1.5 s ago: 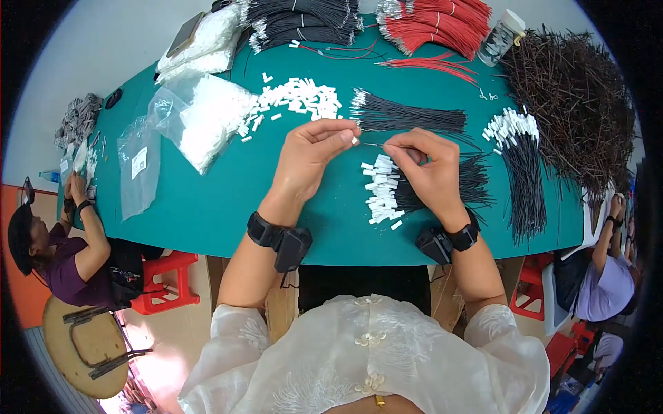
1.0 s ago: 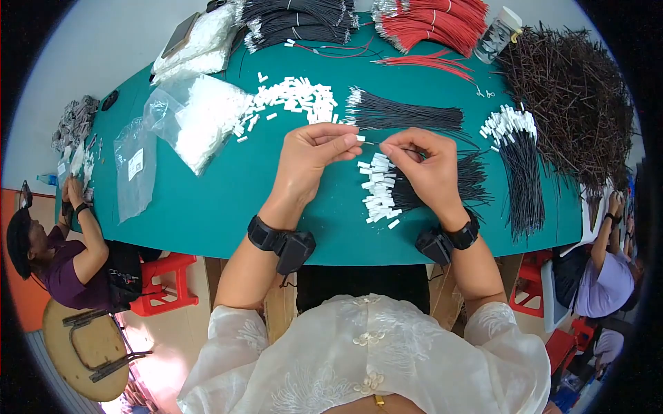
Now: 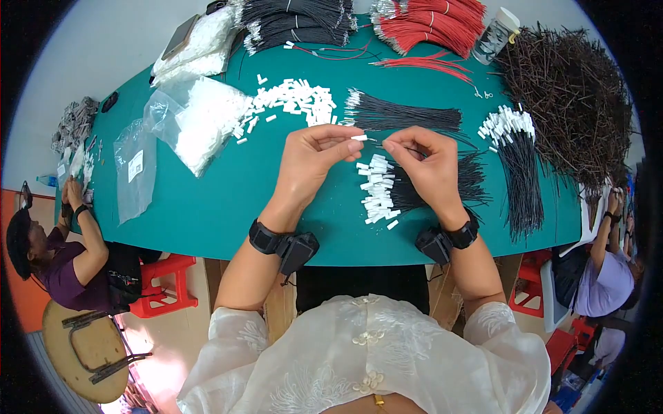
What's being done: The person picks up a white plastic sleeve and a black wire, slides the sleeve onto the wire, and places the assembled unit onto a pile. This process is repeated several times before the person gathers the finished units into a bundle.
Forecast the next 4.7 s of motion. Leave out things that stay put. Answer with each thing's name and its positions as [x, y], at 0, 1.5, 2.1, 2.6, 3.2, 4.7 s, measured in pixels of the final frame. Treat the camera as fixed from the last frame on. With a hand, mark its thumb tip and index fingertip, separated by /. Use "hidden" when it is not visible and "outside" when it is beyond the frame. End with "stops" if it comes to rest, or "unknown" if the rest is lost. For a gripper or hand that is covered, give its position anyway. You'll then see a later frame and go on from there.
left hand: [356, 139]/[359, 132] [358, 140]/[362, 145] [360, 141]/[364, 146] [360, 139]/[364, 145] [343, 133]/[339, 125] [354, 136]/[356, 134]

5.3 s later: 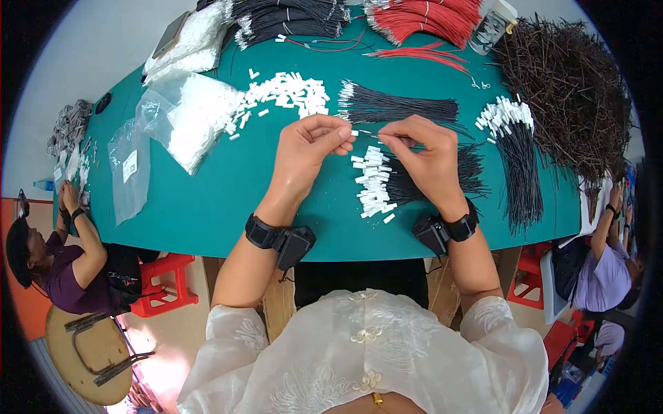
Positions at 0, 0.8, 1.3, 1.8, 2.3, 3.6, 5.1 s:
white plastic sleeve: [354, 132] [355, 133] [358, 138] [359, 142] [369, 146] hidden hidden
white plastic sleeve: hidden hidden hidden hidden hidden [337, 124] [352, 133]
left hand: [346, 127]/[349, 125] [347, 129]/[348, 127] [352, 134]/[353, 133] [353, 137]/[354, 137] [357, 137]/[357, 137] [339, 127]/[342, 118] [343, 127]/[345, 126]

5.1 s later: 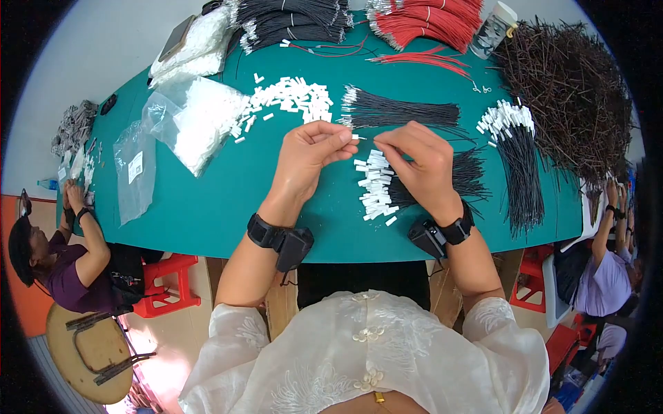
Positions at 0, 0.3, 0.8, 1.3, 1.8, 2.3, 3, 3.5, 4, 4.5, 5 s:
left hand: [346, 131]/[348, 130] [347, 133]/[350, 131] [349, 133]/[350, 133] [350, 136]/[351, 137] [352, 138]/[354, 138] [318, 132]/[319, 122] [326, 141]/[319, 130] [324, 140]/[320, 130] [326, 139]/[326, 129] [335, 125]/[355, 129] [338, 129]/[359, 133]

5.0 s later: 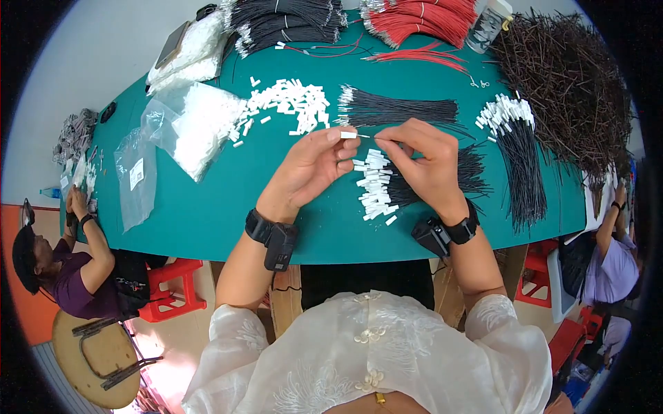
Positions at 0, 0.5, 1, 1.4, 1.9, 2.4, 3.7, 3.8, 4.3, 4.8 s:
white plastic sleeve: [349, 135] [350, 138] [351, 134] [353, 135] [354, 137] [357, 138] [374, 152] hidden hidden hidden
white plastic sleeve: hidden hidden hidden hidden hidden hidden hidden hidden [318, 142] [342, 132]
left hand: [333, 130]/[355, 133] [334, 131]/[358, 134] [342, 139]/[350, 122] [349, 138]/[351, 127] [350, 142]/[351, 129] [353, 143]/[352, 133] [366, 158]/[366, 146] [340, 144]/[338, 134] [313, 144]/[315, 136] [342, 137]/[344, 128]
right hand: [383, 142]/[381, 134] [382, 144]/[381, 137] [383, 143]/[383, 136] [384, 139]/[386, 135] [383, 141]/[385, 137] [384, 141]/[387, 139] [402, 148]/[404, 141] [400, 144]/[403, 138] [395, 135]/[397, 134] [387, 135]/[382, 131]

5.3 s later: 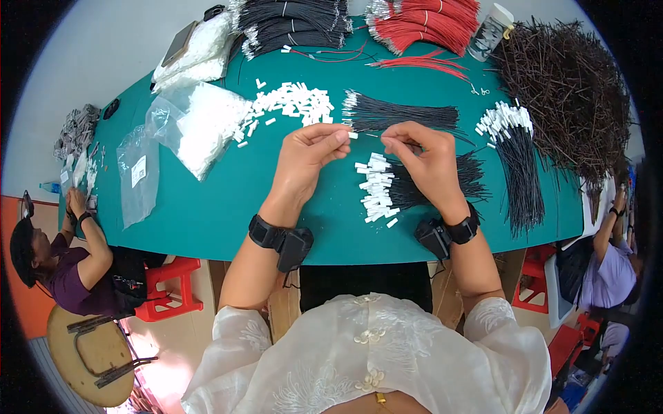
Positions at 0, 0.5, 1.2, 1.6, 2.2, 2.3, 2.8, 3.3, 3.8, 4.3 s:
white plastic sleeve: [352, 135] [358, 138] [359, 138] [357, 138] [361, 142] [361, 143] stops
left hand: [343, 133]/[347, 129] [348, 134]/[351, 134] [352, 143]/[353, 133] [353, 146]/[351, 131] [354, 148]/[353, 133] [355, 148]/[353, 134] [355, 151]/[354, 140] stops

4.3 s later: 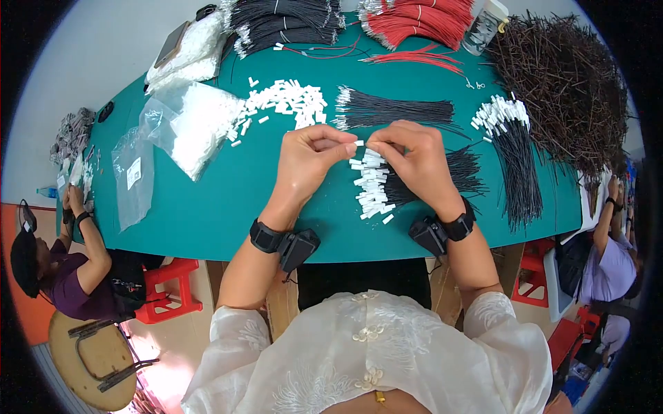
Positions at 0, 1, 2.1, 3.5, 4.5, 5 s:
bundle of black wires with white sleeves: [408, 182] [416, 185] [449, 158] [516, 156] stops
pile of loose white sleeves: [290, 100] [290, 100] [290, 100] [290, 100] [298, 108] [304, 129]
left hand: [351, 147]/[352, 139] [360, 155]/[363, 145] [355, 151]/[360, 144] [299, 115]/[287, 97] [312, 78]/[303, 77] [331, 130]/[326, 120]
right hand: [374, 146]/[376, 142] [422, 201]/[419, 171] [450, 176]/[456, 163] [374, 136]/[369, 105] [381, 129]/[382, 115] [382, 130]/[381, 117]

